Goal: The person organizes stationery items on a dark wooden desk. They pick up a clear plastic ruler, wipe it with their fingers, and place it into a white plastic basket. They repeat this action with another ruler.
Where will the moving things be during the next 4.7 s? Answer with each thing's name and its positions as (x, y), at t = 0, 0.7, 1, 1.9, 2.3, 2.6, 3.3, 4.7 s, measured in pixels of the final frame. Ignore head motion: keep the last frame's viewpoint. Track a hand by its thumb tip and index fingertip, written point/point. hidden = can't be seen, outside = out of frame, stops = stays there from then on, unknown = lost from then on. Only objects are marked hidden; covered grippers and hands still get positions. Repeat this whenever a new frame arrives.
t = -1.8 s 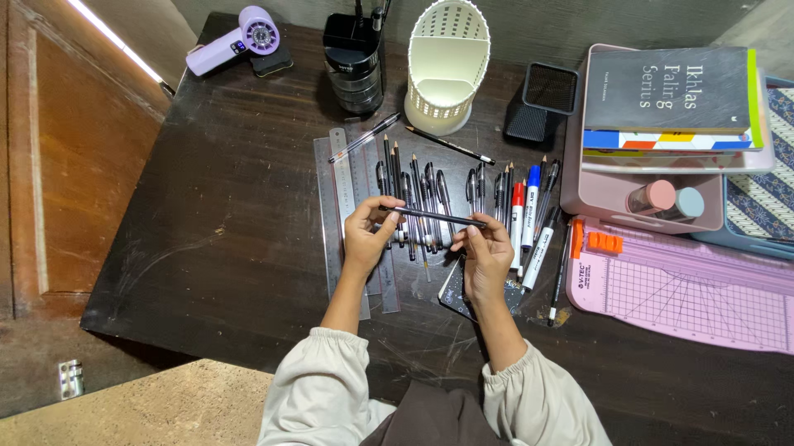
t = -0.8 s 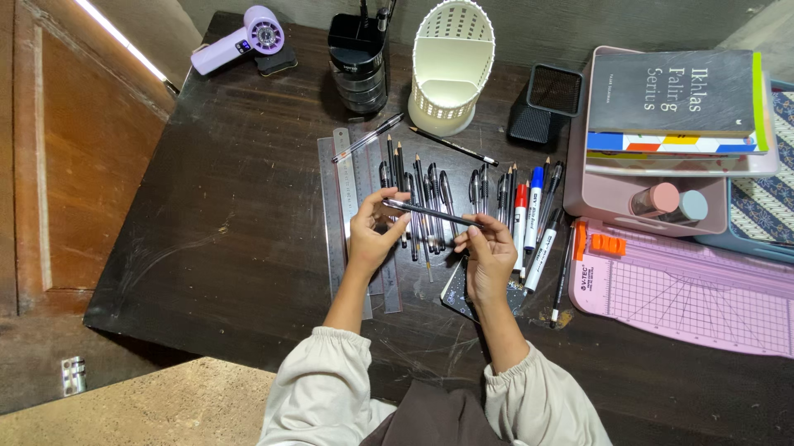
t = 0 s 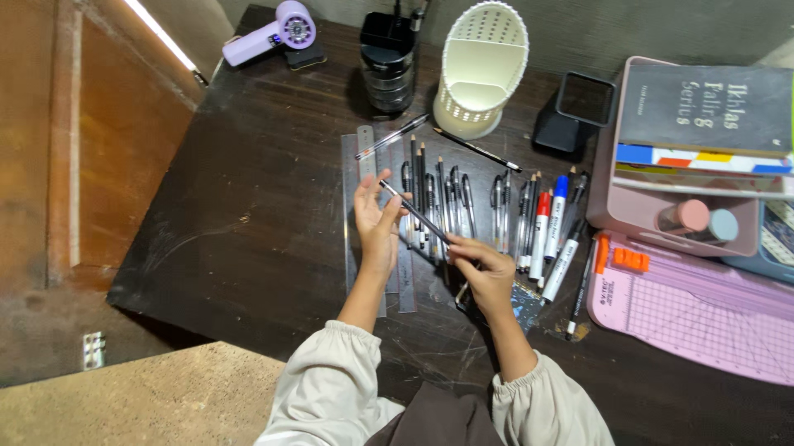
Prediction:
black pencil: (419, 214) (426, 212) (401, 182) (399, 16) hidden hidden hidden hidden
left hand: (396, 201)/(375, 178) (418, 216)/(414, 202) (399, 206)/(395, 192) (367, 188)/(371, 175) (375, 192)/(381, 181) (388, 199)/(394, 188) (365, 203)/(355, 185) (364, 206)/(350, 190)
right hand: (456, 256)/(453, 245) (428, 234)/(432, 203) (403, 186)/(403, 163) (403, 42)/(401, 22) (418, 148)/(411, 129) (427, 184)/(422, 169) (409, 258)/(410, 241) (382, 315)/(371, 286)

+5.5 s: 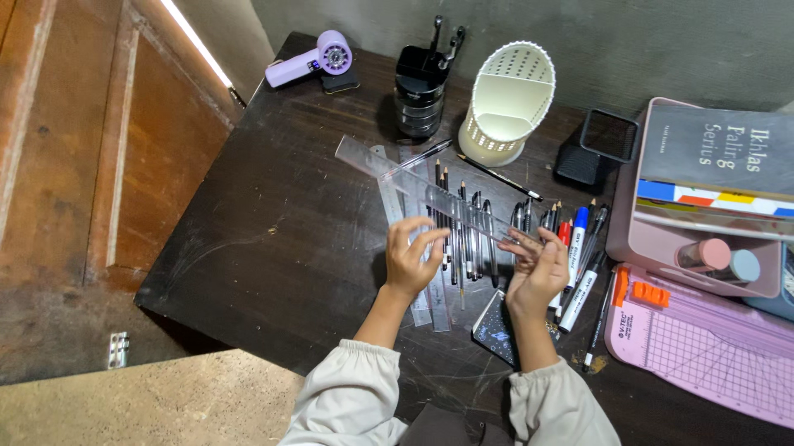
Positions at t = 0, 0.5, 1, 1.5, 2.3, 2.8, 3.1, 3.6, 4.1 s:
clear plastic ruler: (440, 201) (447, 234) (463, 238) (491, 233) (503, 239) (491, 235) stops
left hand: (441, 239)/(444, 231) (455, 242)/(456, 223) (466, 248)/(469, 228) (418, 222)/(425, 204) (433, 226)/(425, 201) (410, 213)/(417, 198) (422, 222)/(413, 199) (417, 218)/(411, 202) (429, 226)/(418, 204)
right hand: (552, 240)/(537, 229) (566, 245)/(545, 226) (507, 250)/(504, 239) (538, 239)/(537, 230) (531, 243)/(526, 247) (512, 244)/(519, 234) (511, 245)/(517, 234) stops

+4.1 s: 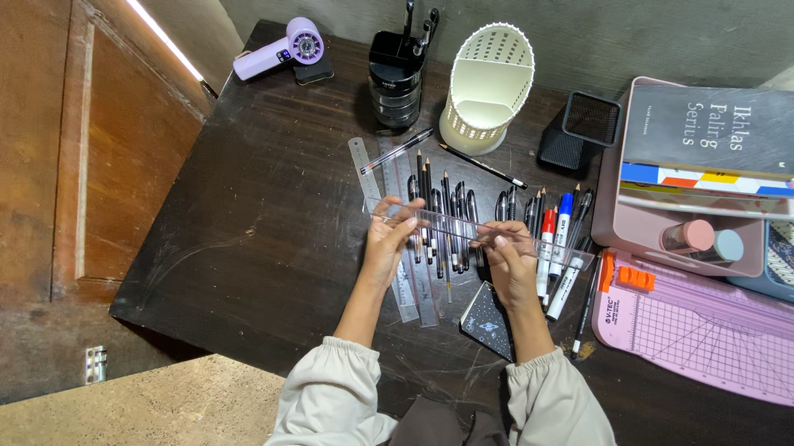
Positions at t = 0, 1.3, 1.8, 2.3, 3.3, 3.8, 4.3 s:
clear plastic ruler: (479, 233) (482, 232) (468, 216) (490, 235) (482, 232) (477, 231) (492, 236)
left hand: (413, 224)/(401, 201) (432, 225)/(443, 215) (400, 210)/(419, 201) (419, 222)/(446, 216) (410, 216)/(435, 212) (396, 209)/(434, 210) (436, 231)/(447, 218)
right hand: (496, 239)/(499, 228) (500, 236)/(495, 231) (544, 230)/(525, 231) (512, 234)/(492, 238) (549, 236)/(505, 238) (577, 245)/(508, 240) (500, 236)/(490, 240)

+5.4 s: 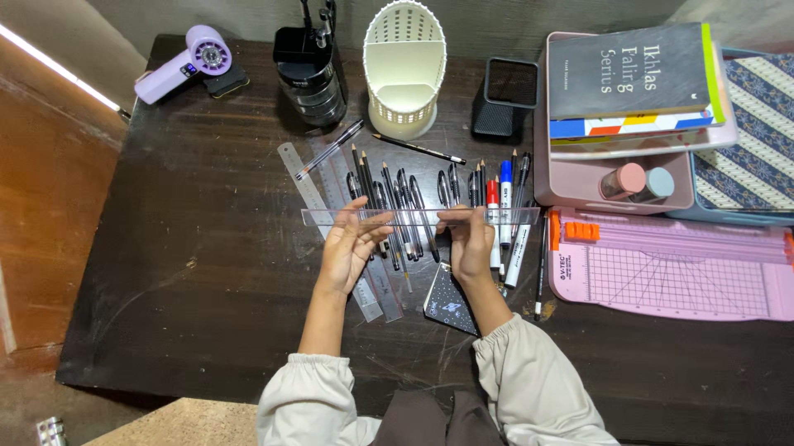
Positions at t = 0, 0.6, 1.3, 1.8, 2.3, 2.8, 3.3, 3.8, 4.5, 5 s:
clear plastic ruler: (422, 217) (417, 226) (426, 214) (413, 224) (408, 221) (405, 220) (410, 220) (409, 219) (412, 219) (406, 218)
left hand: (350, 215)/(365, 203) (375, 223)/(370, 215) (323, 213)/(356, 202) (367, 224)/(364, 202) (325, 212)/(357, 203) (361, 232)/(349, 208) (338, 213)/(352, 213) (358, 231)/(352, 210) (352, 219)/(353, 212) (336, 211)/(359, 206)
right hand: (482, 208)/(446, 219) (439, 226)/(439, 220) (458, 212)/(460, 196) (440, 226)/(448, 223) (443, 222)/(455, 207) (442, 219)/(441, 213) (445, 218)/(445, 213) (447, 217)/(447, 213) (447, 219)/(447, 214) (461, 208)/(450, 209)

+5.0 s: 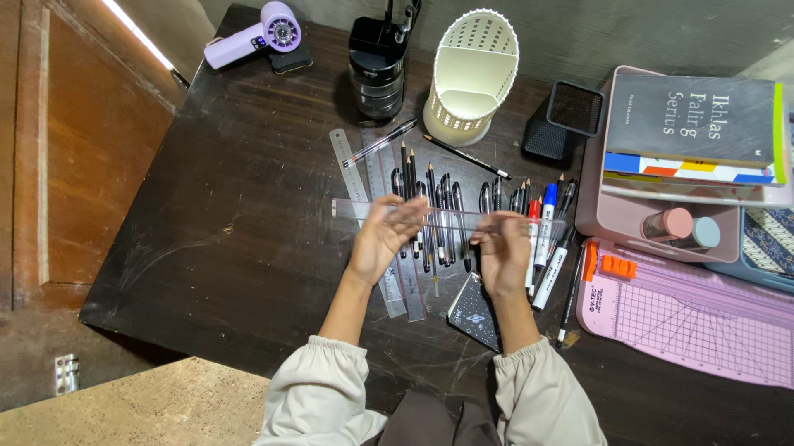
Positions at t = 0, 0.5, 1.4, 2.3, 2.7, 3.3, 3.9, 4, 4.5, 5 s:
clear plastic ruler: (449, 219) (426, 220) (434, 224) (437, 227) (474, 233) (455, 221) (484, 226) (478, 224) (459, 231) (475, 224)
left hand: (381, 200)/(404, 199) (411, 212)/(425, 207) (414, 215)/(427, 211) (419, 220)/(434, 215) (411, 212)/(424, 208) (401, 206)/(409, 212) (407, 211)/(416, 203) (387, 200)/(401, 194) (441, 236)/(457, 225) (375, 198)/(398, 198)
right hand: (507, 219)/(496, 218) (540, 218)/(499, 223) (483, 228)/(468, 226) (507, 222)/(487, 231) (482, 232)/(475, 230) (517, 220)/(497, 218) (502, 223)/(501, 215) (503, 223)/(503, 213) (474, 235)/(477, 217) (494, 227)/(495, 215)

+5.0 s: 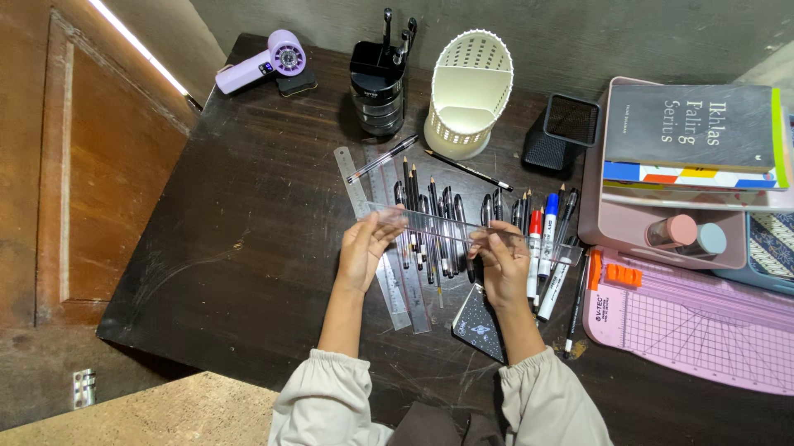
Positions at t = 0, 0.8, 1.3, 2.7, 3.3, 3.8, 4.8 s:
clear plastic ruler: (471, 233) (426, 228) (407, 243) (685, 92) outside outside outside
left hand: (375, 211)/(397, 210) (397, 224)/(408, 219) (392, 227)/(385, 200) (472, 148)/(473, 112) (473, 147)/(476, 106) (469, 146)/(474, 107) (385, 197)/(378, 166)
right hand: (492, 236)/(492, 225) (495, 235)/(485, 234) (452, 276)/(432, 272) (628, 89)/(623, 83) (504, 36)/(501, 18) (491, 79)/(498, 54) (426, 273)/(421, 259)

